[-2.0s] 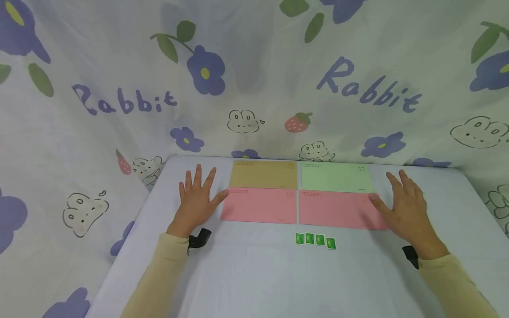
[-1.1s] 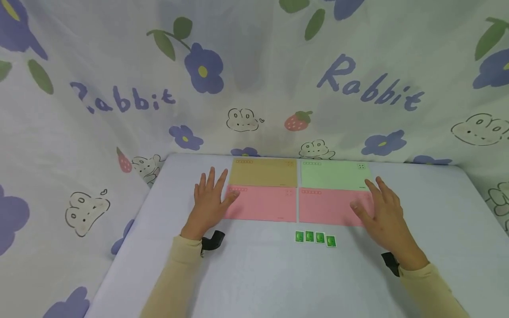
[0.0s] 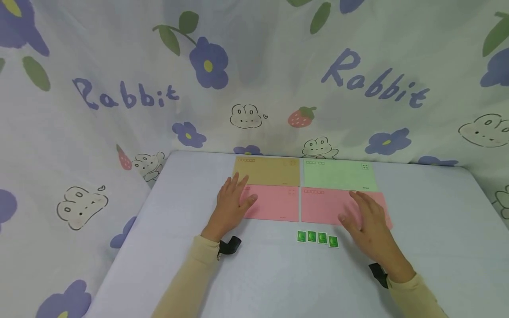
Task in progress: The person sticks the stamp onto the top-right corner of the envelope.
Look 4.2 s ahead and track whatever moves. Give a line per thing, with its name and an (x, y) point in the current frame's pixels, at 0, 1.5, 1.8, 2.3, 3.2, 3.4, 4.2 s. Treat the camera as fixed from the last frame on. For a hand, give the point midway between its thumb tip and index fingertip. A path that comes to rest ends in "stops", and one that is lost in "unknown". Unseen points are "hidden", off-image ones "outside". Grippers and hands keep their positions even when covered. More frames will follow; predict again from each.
left hand: (243, 187) (253, 198) (253, 203) unknown
right hand: (339, 205) (328, 224) (326, 231) (327, 238) stops

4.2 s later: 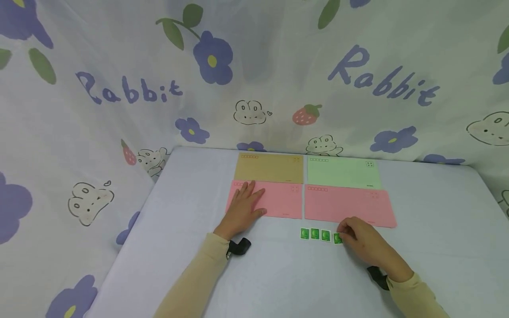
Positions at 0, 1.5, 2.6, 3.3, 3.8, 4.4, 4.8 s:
green postage stamp: (338, 238) (334, 224) (323, 209) (314, 200) (309, 196) (306, 192) (304, 189)
right hand: (333, 237) (331, 222) (319, 206) (310, 198) (304, 193) (301, 188) (298, 185)

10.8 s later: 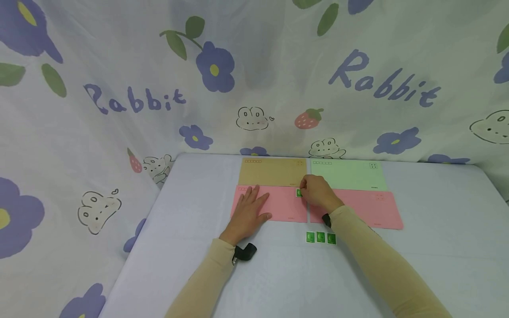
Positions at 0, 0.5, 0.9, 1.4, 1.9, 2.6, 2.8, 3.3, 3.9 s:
right hand: (295, 191) (294, 190) (296, 189) (300, 188) (307, 190) (322, 196) (325, 198) (332, 207) (337, 217)

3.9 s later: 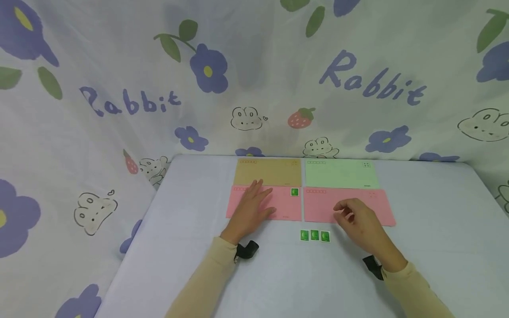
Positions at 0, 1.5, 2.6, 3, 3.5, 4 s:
left hand: (265, 201) (310, 196) (313, 208) stops
right hand: (330, 214) (320, 227) (320, 233) stops

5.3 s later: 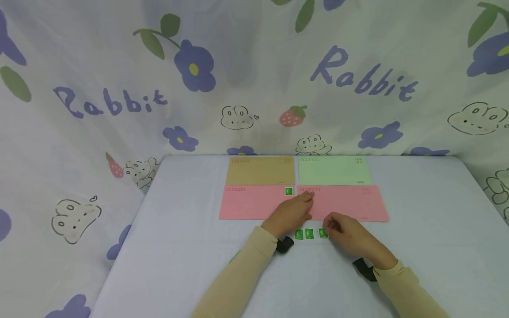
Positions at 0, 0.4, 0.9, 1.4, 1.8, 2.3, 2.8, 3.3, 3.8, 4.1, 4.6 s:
green postage stamp: (324, 233) (324, 231) (327, 228) (328, 225) (332, 221) (334, 218) (338, 215) (342, 211) (346, 209) (347, 208) (350, 206)
right hand: (319, 231) (320, 229) (321, 225) (324, 222) (327, 219) (330, 216) (334, 213) (339, 208) (342, 207) (343, 205) (347, 203)

